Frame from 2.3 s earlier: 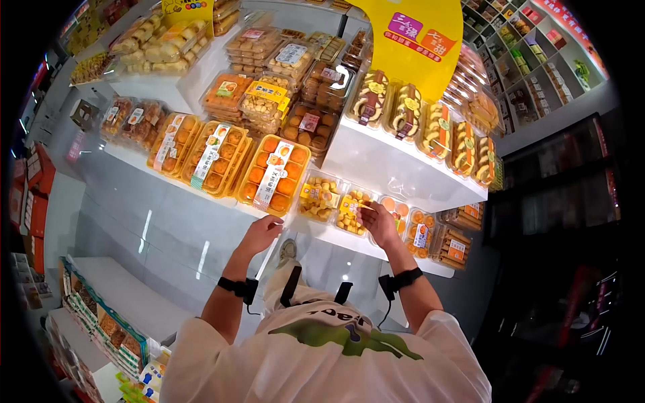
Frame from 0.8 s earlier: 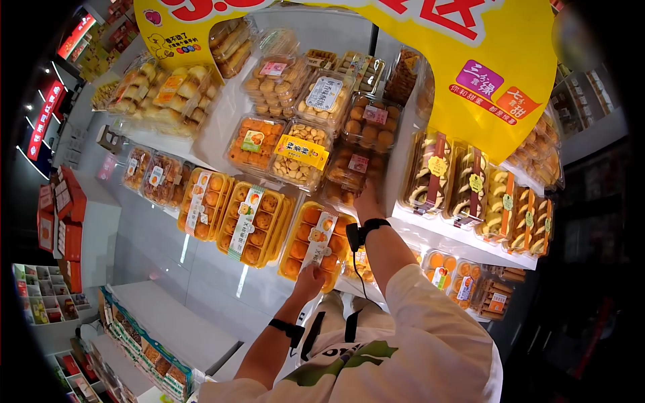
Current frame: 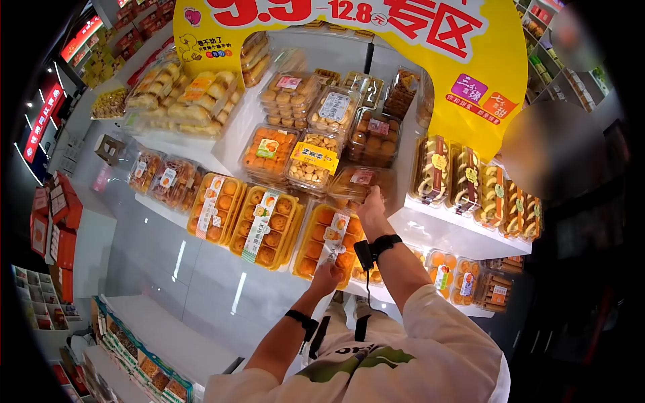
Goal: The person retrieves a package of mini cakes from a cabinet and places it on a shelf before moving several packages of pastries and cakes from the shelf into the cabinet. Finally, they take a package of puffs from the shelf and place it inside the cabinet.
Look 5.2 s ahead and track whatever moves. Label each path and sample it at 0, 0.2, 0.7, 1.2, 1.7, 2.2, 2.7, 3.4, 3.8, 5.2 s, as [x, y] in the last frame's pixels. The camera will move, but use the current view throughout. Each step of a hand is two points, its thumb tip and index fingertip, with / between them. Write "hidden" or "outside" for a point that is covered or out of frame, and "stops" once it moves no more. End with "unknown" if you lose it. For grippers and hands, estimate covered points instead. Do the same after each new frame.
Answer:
clear box of round cakes with pink label: [361, 185] [365, 194] [403, 277] [471, 365] [441, 356] [415, 317] [417, 303] [435, 239] [436, 230] [433, 220]
left hand: [341, 272]/[335, 268] [341, 272]/[334, 266] [345, 270]/[337, 267] [435, 369]/[438, 356] [418, 359]/[422, 350] [402, 317]/[404, 310] [404, 295]/[406, 290] [429, 238]/[431, 232] [423, 232]/[429, 224] [432, 218]/[426, 214]
right hand: [374, 181]/[371, 187] [378, 192]/[381, 198] [419, 276]/[413, 269] [472, 364]/[467, 355] [433, 368]/[434, 356] [409, 329]/[410, 321] [409, 315]/[414, 306] [405, 321]/[405, 316] stops

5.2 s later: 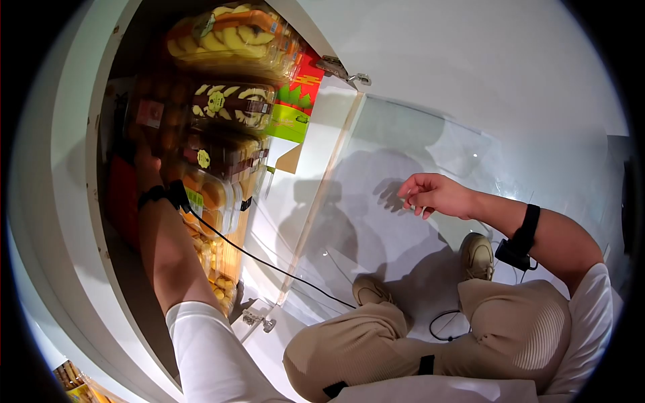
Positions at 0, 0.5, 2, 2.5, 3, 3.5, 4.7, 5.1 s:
clear box of round cakes with pink label: [88, 337] [88, 337] [88, 337] [88, 337] [88, 337] [88, 337] [88, 337] [98, 312]
left hand: [138, 129]/[150, 132] [156, 152]/[161, 144] outside outside unknown
right hand: [415, 199]/[403, 196] [410, 201]/[422, 201] [569, 218]/[563, 236] [576, 363]/[574, 363] unknown

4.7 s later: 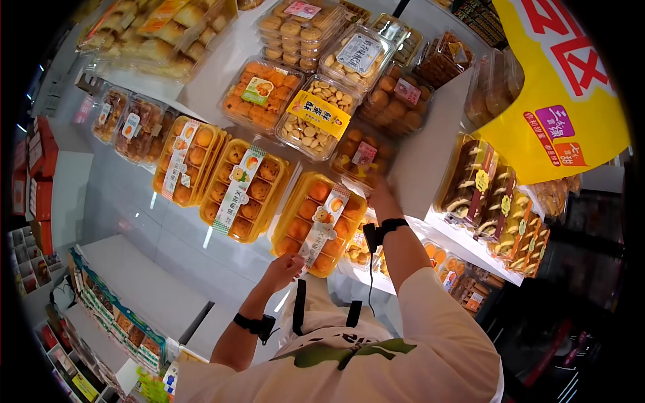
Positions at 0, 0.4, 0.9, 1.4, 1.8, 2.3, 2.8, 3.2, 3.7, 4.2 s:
clear box of round cakes with pink label: [362, 158] [365, 154] [369, 153] [377, 180] [416, 319] [428, 381] [401, 348] [386, 301] [390, 282] [406, 250]
left hand: [301, 260]/[302, 259] [305, 257]/[302, 255] [305, 257]/[303, 253] [306, 251]/[305, 252] [347, 297]/[363, 299] [413, 375]/[409, 364] [384, 346]/[385, 336] [373, 293]/[374, 285] [387, 273]/[391, 266] [407, 254]/[408, 252]
right hand: [368, 173]/[366, 174] [368, 172]/[368, 171] [379, 146]/[381, 149] [397, 183]/[389, 176] [431, 324]/[432, 307] [437, 381]/[434, 373] [410, 350]/[406, 344] [396, 311]/[394, 304] [399, 292]/[398, 283] [396, 297]/[393, 289]

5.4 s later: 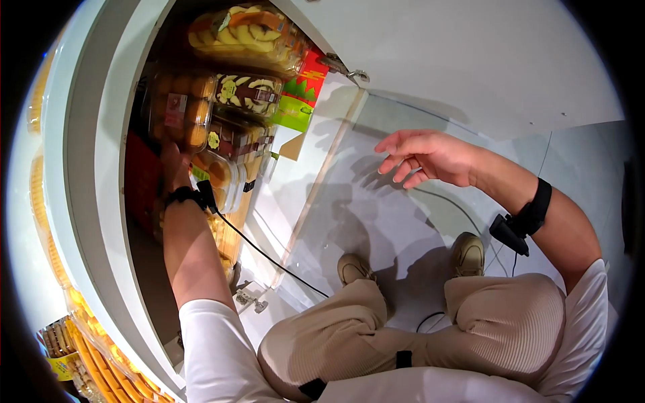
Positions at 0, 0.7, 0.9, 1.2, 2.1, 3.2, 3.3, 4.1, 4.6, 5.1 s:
clear box of round cakes with pink label: [181, 109] [198, 118] [200, 118] [211, 119] [213, 117] [207, 141] stops
left hand: [165, 129]/[174, 124] [173, 131]/[179, 129] [175, 132]/[181, 130] [181, 129]/[186, 130] [247, 147]/[210, 123] [343, 189]/[341, 171] [365, 202]/[364, 194] [366, 214]/[353, 220] [360, 219]/[359, 219] [261, 264]/[259, 260]
right hand: [393, 147]/[382, 151] [398, 146]/[387, 150] [399, 145]/[389, 150] [400, 144]/[389, 151] [401, 143]/[391, 152] [393, 158]/[397, 165] [389, 157]/[403, 173] [391, 156]/[399, 181] [389, 166]/[394, 187] [370, 168]/[365, 170]

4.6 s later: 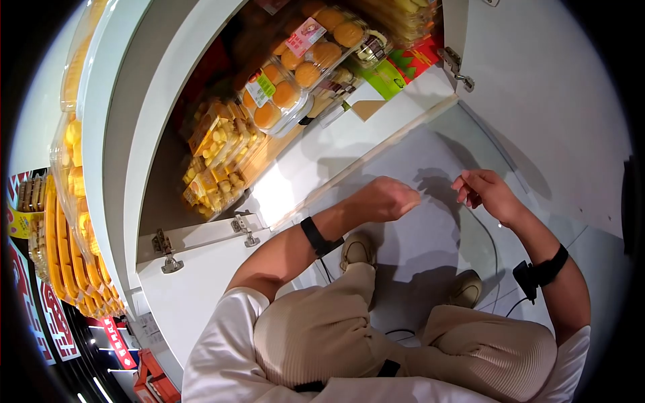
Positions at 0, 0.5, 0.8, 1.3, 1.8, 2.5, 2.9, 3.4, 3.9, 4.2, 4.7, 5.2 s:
yellow tray of orange puffs with white band: [54, 247] [54, 247] [54, 247] [54, 256] [53, 244] [49, 265] [43, 302] [181, 308] [279, 292] [292, 225] [280, 136] [297, 79]
left hand: [409, 201]/[407, 201] [324, 189]/[319, 185] [96, 277]/[94, 275] [51, 298]/[53, 311] [60, 288]/[47, 280] [52, 299]/[37, 298] unknown
right hand: [466, 168]/[458, 188] [461, 158]/[455, 157] [396, 144]/[381, 137] [164, 319]/[162, 305] [203, 331]/[201, 322] [198, 335]/[195, 328] [89, 244]/[116, 266] unknown

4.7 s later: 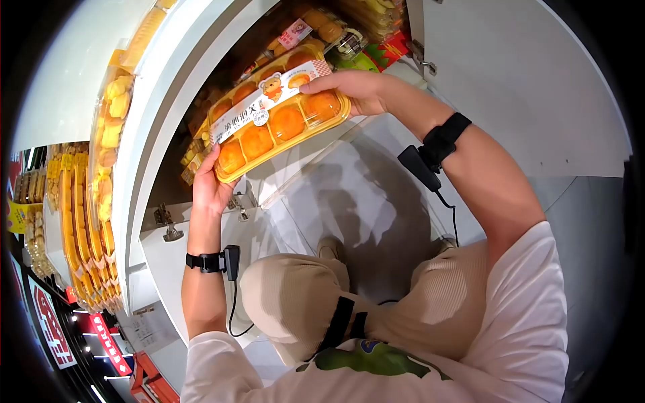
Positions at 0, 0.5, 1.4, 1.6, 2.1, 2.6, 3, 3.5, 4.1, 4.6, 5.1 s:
clear box of round cakes with pink label: [305, 30] [305, 30] [305, 30] [305, 30] [309, 43] [302, 40] [303, 45] [302, 43] hidden hidden hidden
yellow tray of orange puffs with white band: [277, 109] [291, 65] [276, 20] [278, 19] [276, 25] [269, 33] [261, 53] [262, 58] hidden hidden hidden
left hand: [214, 143]/[229, 135] [238, 98]/[248, 93] [247, 39]/[252, 36] [249, 41]/[254, 40] [274, 56]/[257, 51] [292, 78]/[269, 43] [291, 84]/[267, 51] [295, 98]/[274, 64] [92, 232]/[94, 225] [70, 282]/[84, 279] [64, 275]/[70, 269]
right hand: [303, 87]/[301, 97] [313, 46]/[311, 55] [338, 55]/[335, 66] [326, 65]/[324, 72] [308, 72]/[305, 69] [296, 69]/[294, 63] [321, 65]/[319, 69] [315, 89]/[319, 94] [217, 184]/[227, 181] [130, 276]/[139, 273] [109, 261]/[115, 263]

